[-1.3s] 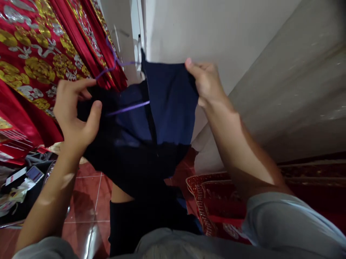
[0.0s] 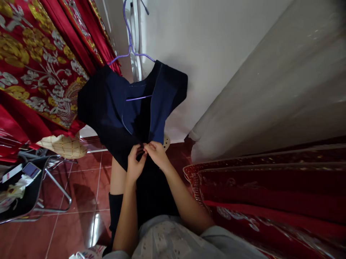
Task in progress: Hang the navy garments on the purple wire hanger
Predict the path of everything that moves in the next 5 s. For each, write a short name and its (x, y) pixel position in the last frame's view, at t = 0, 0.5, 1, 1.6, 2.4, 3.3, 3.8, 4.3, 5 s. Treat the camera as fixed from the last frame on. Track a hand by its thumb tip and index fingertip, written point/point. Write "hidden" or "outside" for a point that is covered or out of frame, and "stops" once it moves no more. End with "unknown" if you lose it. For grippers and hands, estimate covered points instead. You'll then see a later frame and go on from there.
navy zip-up dress: (138, 137) (141, 137) (141, 136) (144, 122) (144, 131) (143, 147) (150, 138) (144, 133) (154, 119)
left hand: (146, 152)/(144, 146) (145, 148)/(147, 148) (148, 149)/(149, 151) (155, 152)/(154, 156) (143, 74)/(146, 83) (137, 108)/(146, 111) (118, 136)/(113, 136) (105, 101)/(106, 104) (110, 77)/(106, 78)
right hand: (143, 143)/(146, 151) (145, 146)/(147, 146) (149, 144)/(148, 145) (147, 60)/(148, 63) (142, 86)/(149, 98) (130, 131)/(126, 125) (157, 97)/(154, 95) (158, 95)/(166, 97) (194, 72)/(191, 71)

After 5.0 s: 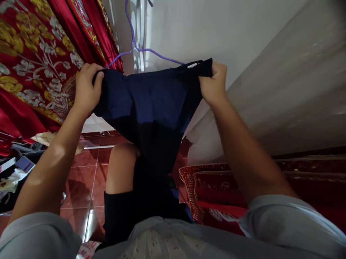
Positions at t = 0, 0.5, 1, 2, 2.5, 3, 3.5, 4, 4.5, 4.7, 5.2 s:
navy zip-up dress: (154, 119) (160, 116) (152, 96) (139, 122) (137, 127) (135, 127) (141, 128) (142, 128) (143, 119) (143, 119) (148, 131)
purple wire hanger: (134, 48) (136, 49) (114, 26) (170, 31) (141, 36) (150, 47) stops
left hand: (110, 72)/(106, 73) (124, 65)/(119, 67) (107, 61)/(100, 64) (92, 109)/(120, 113) (116, 133)/(115, 127) unknown

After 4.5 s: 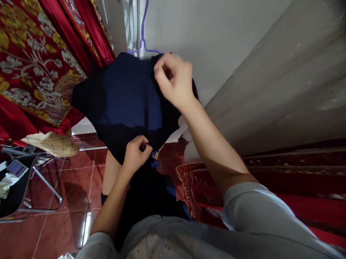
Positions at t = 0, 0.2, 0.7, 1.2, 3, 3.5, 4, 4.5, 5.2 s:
navy zip-up dress: (139, 119) (140, 119) (144, 130) (135, 126) (148, 135) (147, 120) (167, 118) (163, 111) (116, 158)
purple wire hanger: (143, 47) (143, 47) (143, 47) (143, 47) (143, 47) (139, 44) (141, 39) (141, 38) (76, 115)
left hand: (149, 145)/(149, 147) (148, 142)/(149, 143) (155, 71)/(153, 75) (79, 98)/(90, 107) (103, 114)/(104, 118) (105, 72)/(110, 70) (106, 66)/(103, 77) (89, 49)/(95, 44) (88, 126)/(90, 128)
right hand: (156, 70)/(159, 79) (153, 54)/(156, 65) (150, 65)/(158, 81) (146, 116)/(151, 121) (169, 90)/(180, 98) (183, 87)/(187, 74) unknown

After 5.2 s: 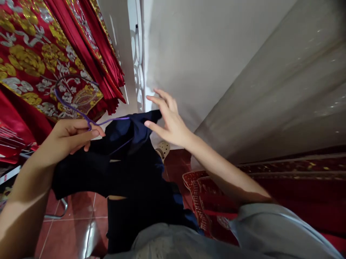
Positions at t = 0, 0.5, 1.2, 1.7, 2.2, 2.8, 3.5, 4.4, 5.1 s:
navy zip-up dress: (124, 162) (145, 128) (144, 131) (145, 140) (146, 140) (145, 138) (152, 131) (146, 134) (153, 161)
purple wire hanger: (91, 124) (132, 27) (137, 66) stops
left hand: (102, 133)/(102, 135) (95, 112)/(94, 99) (146, 144)/(144, 142) (144, 153)/(141, 147) (147, 153)/(146, 152) (144, 152)/(144, 151) (142, 114)/(139, 104) (105, 136)/(109, 139) (152, 144)/(152, 145)
right hand: (145, 127)/(143, 118) (199, 56)/(192, 62) (183, 124)/(183, 123) (144, 152)/(148, 151) (149, 151)/(148, 152) (144, 151)/(145, 157) (145, 89)/(148, 98) (146, 149)/(148, 155) (152, 137)/(149, 137)

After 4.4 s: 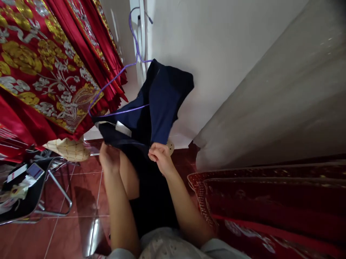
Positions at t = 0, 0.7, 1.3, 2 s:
navy zip-up dress: (149, 133) (156, 163) (144, 140) (141, 140)
left hand: (105, 136)/(110, 139) (154, 144)/(155, 145) (120, 129)/(122, 139) (96, 110)/(104, 108)
right hand: (149, 150)/(151, 155) (155, 137)/(152, 137) (149, 98)/(154, 105) (154, 96)/(173, 104)

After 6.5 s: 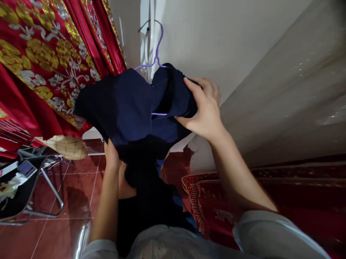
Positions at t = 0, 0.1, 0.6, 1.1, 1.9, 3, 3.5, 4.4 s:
navy zip-up dress: (142, 133) (142, 133) (138, 130) (142, 134) (147, 132) (151, 131) (150, 136) (159, 148)
left hand: (113, 132)/(115, 131) (112, 135)/(119, 134) (129, 148)/(130, 144) (116, 146)/(106, 145) (152, 156)/(147, 161) (129, 76)/(133, 86) unknown
right hand: (173, 115)/(183, 81) (173, 121)/(181, 100) (148, 148)/(148, 149) (164, 148)/(169, 156) (157, 111)/(155, 120) (146, 106)/(154, 117) (147, 151)/(152, 158) (163, 120)/(153, 111)

